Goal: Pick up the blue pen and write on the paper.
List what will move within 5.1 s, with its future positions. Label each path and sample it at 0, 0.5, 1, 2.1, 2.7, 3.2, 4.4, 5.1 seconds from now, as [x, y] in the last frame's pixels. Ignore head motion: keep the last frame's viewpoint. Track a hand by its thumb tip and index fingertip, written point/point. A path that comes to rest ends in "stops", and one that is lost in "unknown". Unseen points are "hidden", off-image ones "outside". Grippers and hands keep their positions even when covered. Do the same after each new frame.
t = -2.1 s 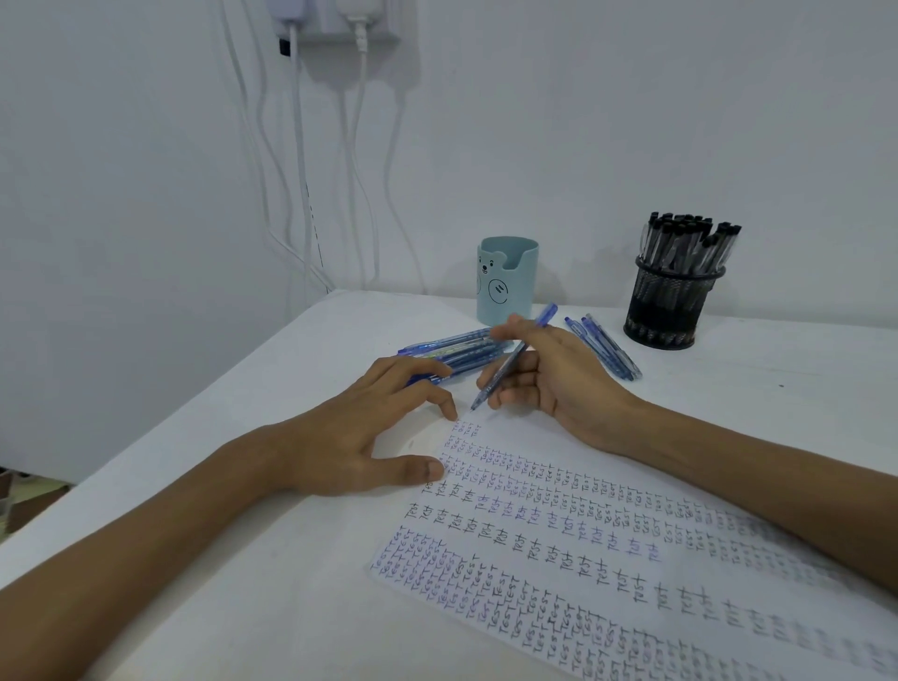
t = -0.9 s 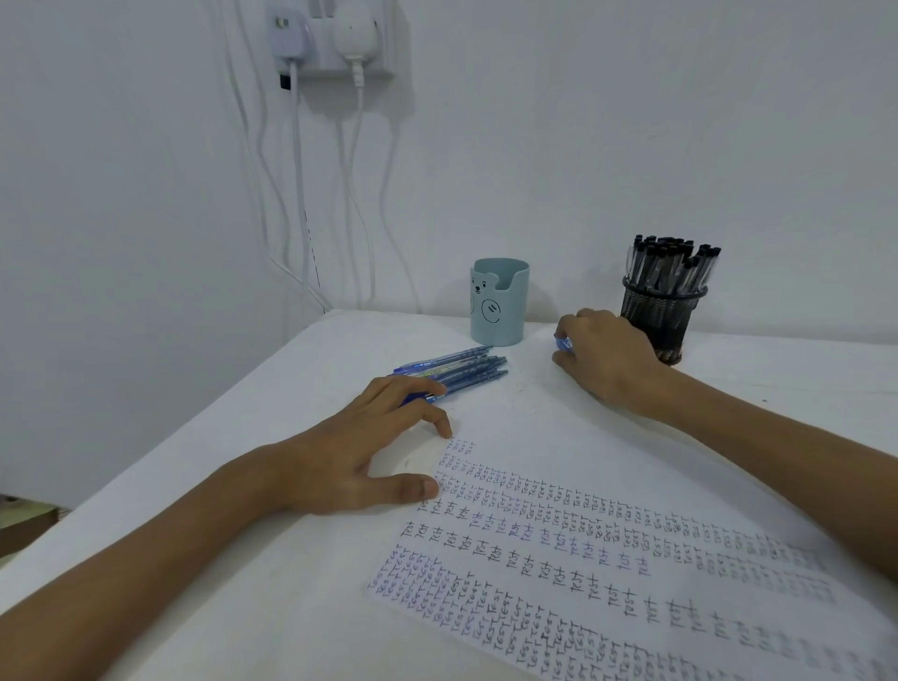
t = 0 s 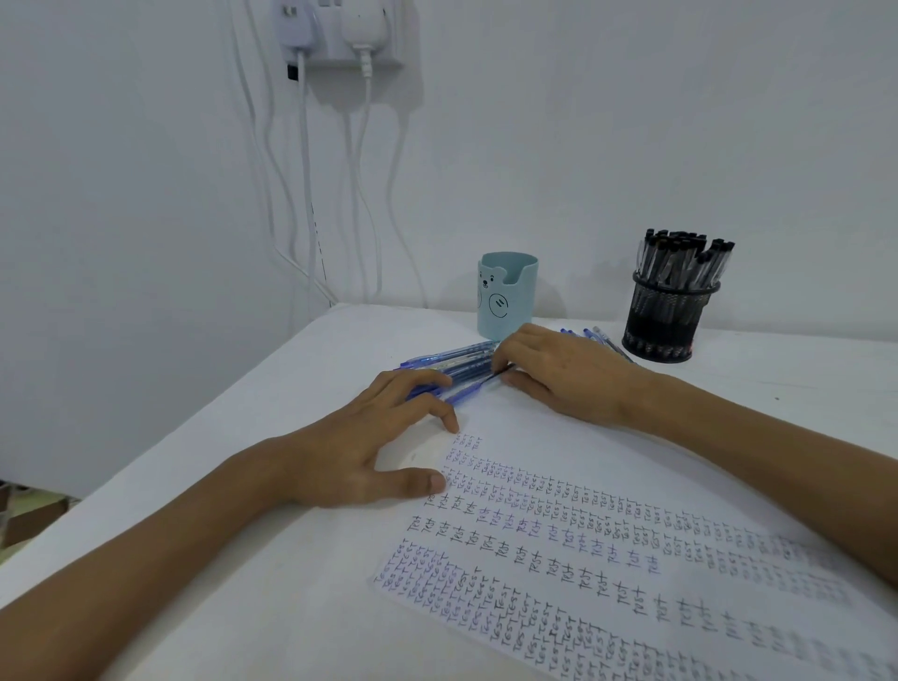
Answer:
blue ballpoint pen: [480, 382] [526, 350] [541, 340] [518, 376] [518, 372] [517, 372] [535, 354] [573, 335]
right hand: [505, 372]/[501, 369] [503, 354]/[556, 366] [500, 337]/[502, 370] [479, 422]/[488, 435] [480, 423]/[488, 430] [481, 421]/[492, 428] [502, 339]/[493, 388] [558, 305]/[545, 341]

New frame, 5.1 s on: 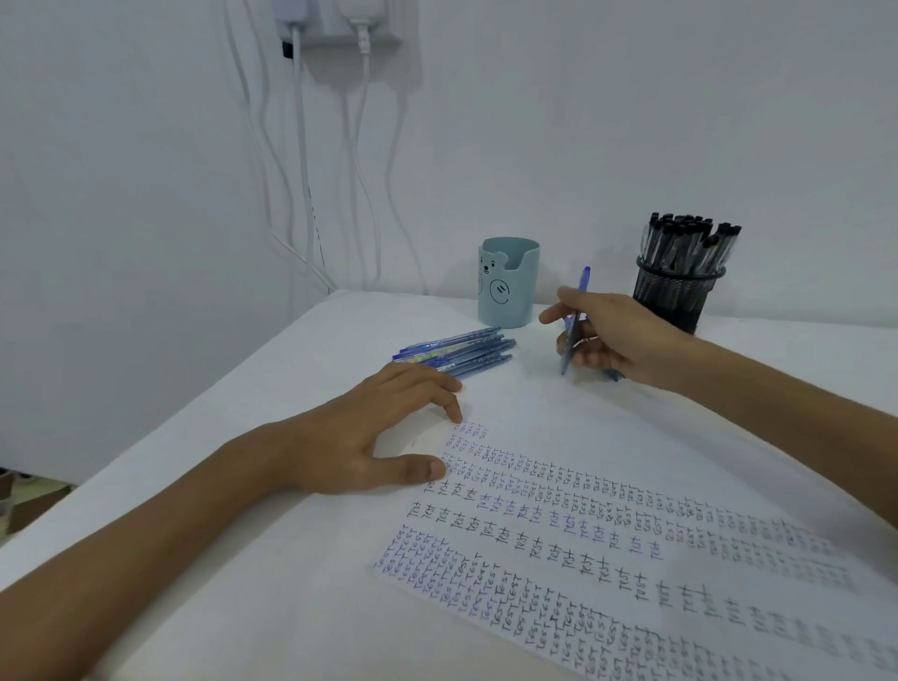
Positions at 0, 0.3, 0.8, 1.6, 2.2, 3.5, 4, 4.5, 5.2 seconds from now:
blue ballpoint pen: [575, 322] [605, 327] [589, 325] hidden hidden hidden hidden hidden hidden
blue ballpoint pen: [477, 368] [477, 368] [477, 368] [482, 367] [528, 321] [524, 361] [521, 362] [523, 357] [525, 355]
right hand: [560, 290]/[547, 327] [582, 323]/[608, 319] [569, 317]/[583, 320] [509, 359]/[504, 353] [499, 333]/[536, 354] [489, 411]/[492, 421] [488, 411]/[494, 420] [489, 407]/[498, 416] [491, 403]/[499, 412]

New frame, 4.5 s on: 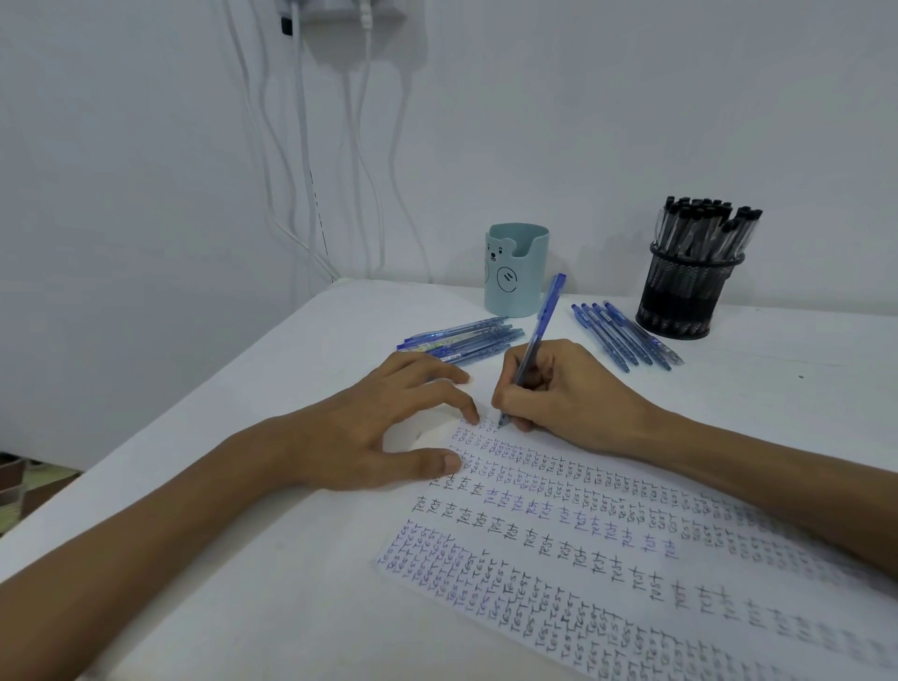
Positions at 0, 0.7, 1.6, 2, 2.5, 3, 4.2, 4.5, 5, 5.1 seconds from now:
blue ballpoint pen: [533, 347] [535, 345] [549, 339] [599, 338] [606, 334] hidden hidden hidden [569, 332] [569, 332]
blue ballpoint pen: hidden hidden hidden [482, 360] [482, 360] [482, 360] [555, 328] [535, 318] [540, 353] [546, 350]
left hand: [456, 459]/[477, 421] [457, 460]/[476, 422] [454, 459]/[465, 386] [453, 459]/[465, 392] [454, 459]/[466, 395] [455, 460]/[466, 397] [454, 458]/[475, 406] [454, 461]/[474, 420] stops
right hand: [497, 399]/[505, 408] [498, 395]/[507, 404] [556, 301]/[529, 336] [569, 307]/[579, 335] [597, 312]/[631, 324] [525, 344]/[517, 334] [507, 318]/[564, 347] [524, 287]/[496, 345] [502, 391]/[508, 401] [508, 390]/[519, 402]

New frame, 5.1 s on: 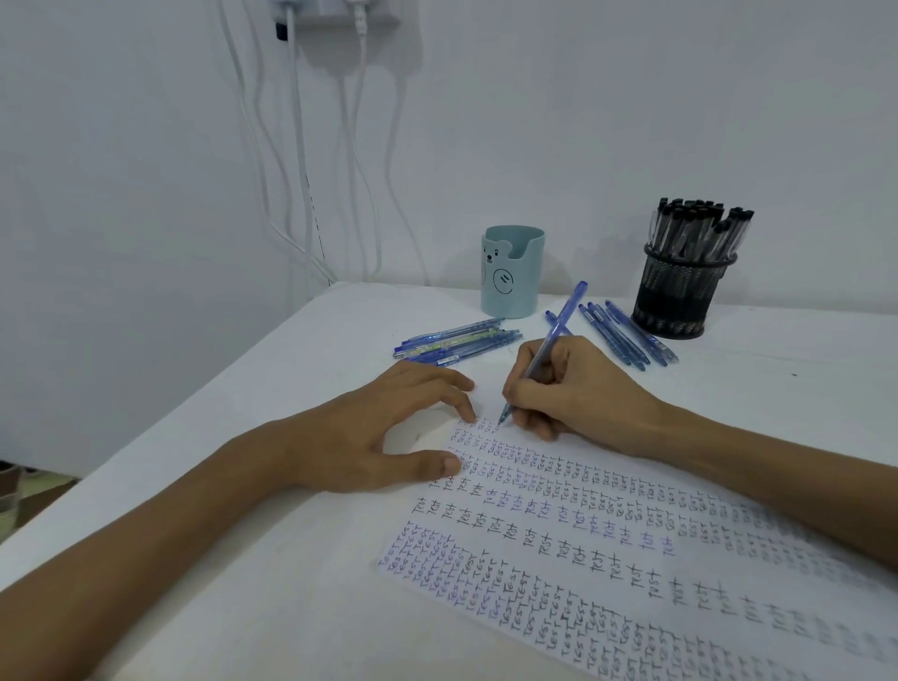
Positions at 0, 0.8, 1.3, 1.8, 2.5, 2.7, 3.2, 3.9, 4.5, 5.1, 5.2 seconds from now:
blue ballpoint pen: [543, 351] [540, 356] [541, 354] [541, 354] [543, 352] [543, 350] [543, 350] [548, 347] [577, 309] [604, 321] [605, 329]
left hand: [452, 462]/[474, 419] [453, 463]/[472, 422] [461, 458]/[473, 396] [455, 464]/[474, 422] stops
right hand: [506, 391]/[516, 402] [504, 404]/[515, 410] [505, 397]/[519, 406] [504, 400]/[518, 407] [508, 397]/[519, 405] [508, 396]/[519, 402] [506, 396]/[517, 403] [508, 380]/[523, 394] [578, 267]/[564, 301] [585, 292]/[587, 322] [579, 304]/[595, 332]

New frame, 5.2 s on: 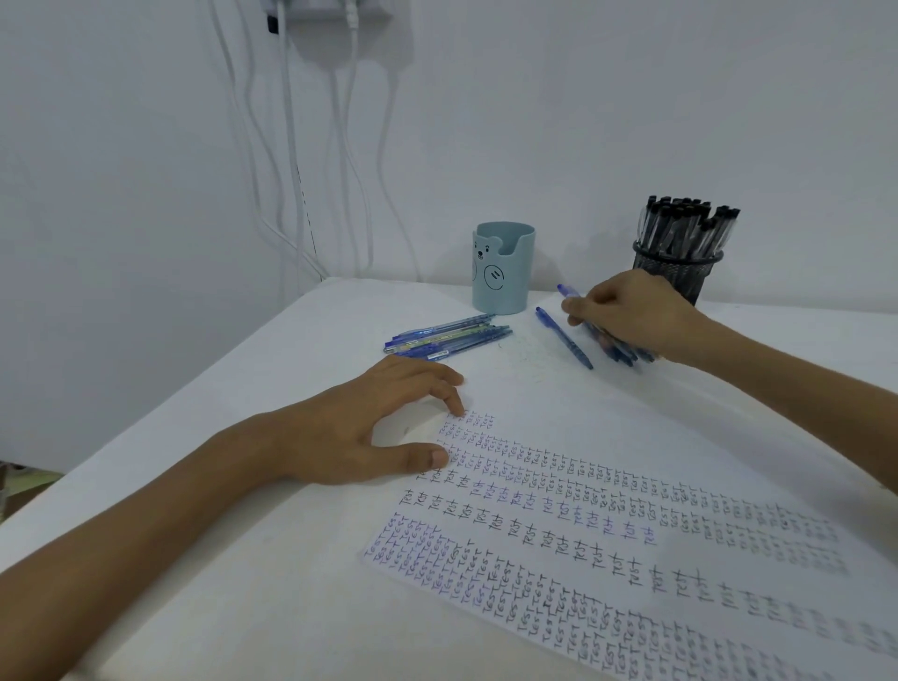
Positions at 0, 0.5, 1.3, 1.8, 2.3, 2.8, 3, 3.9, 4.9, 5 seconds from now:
blue ballpoint pen: [592, 324] [572, 326] hidden hidden hidden hidden hidden hidden hidden hidden
blue ballpoint pen: hidden hidden [475, 332] [518, 310] [543, 304] [555, 325] [545, 339] [537, 352] stops
right hand: [568, 300]/[583, 328] [551, 334]/[565, 329] [487, 348]/[486, 334] [505, 326]/[531, 327] [525, 299]/[524, 317] [510, 342]/[509, 356] [501, 379]/[507, 390] [498, 400]/[505, 408] stops

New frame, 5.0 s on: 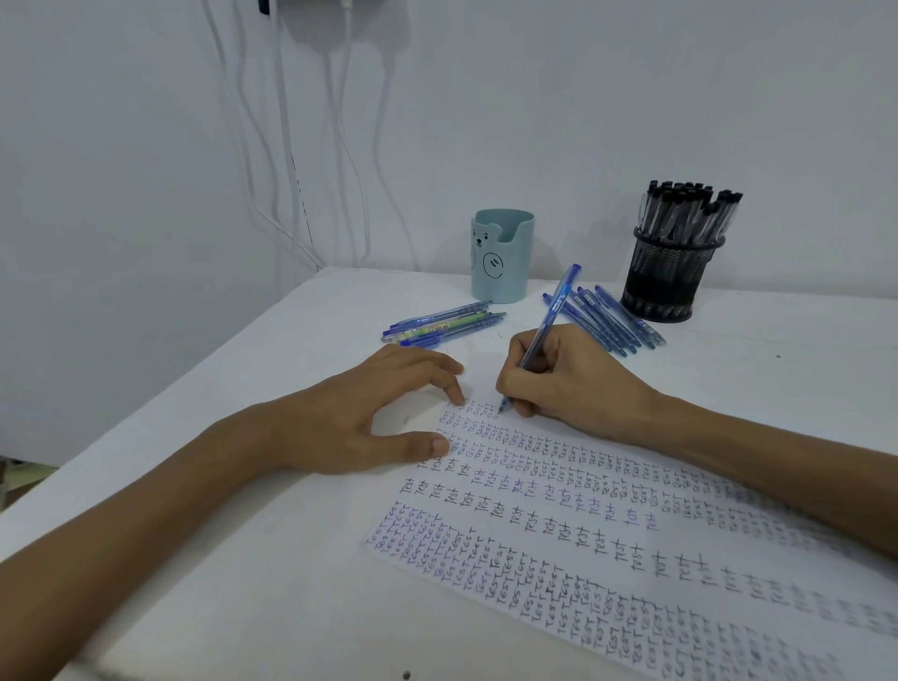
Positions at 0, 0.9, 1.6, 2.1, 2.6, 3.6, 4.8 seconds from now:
blue ballpoint pen: [540, 336] [557, 321] [597, 299] [590, 297] hidden hidden hidden
blue ballpoint pen: hidden hidden hidden hidden [456, 328] [515, 306] [542, 333]
right hand: [501, 383]/[511, 398] [522, 309]/[512, 338] [557, 301]/[591, 294] [562, 293]/[576, 289] [487, 326]/[470, 319] [481, 318]/[543, 320] [502, 357]/[496, 373]

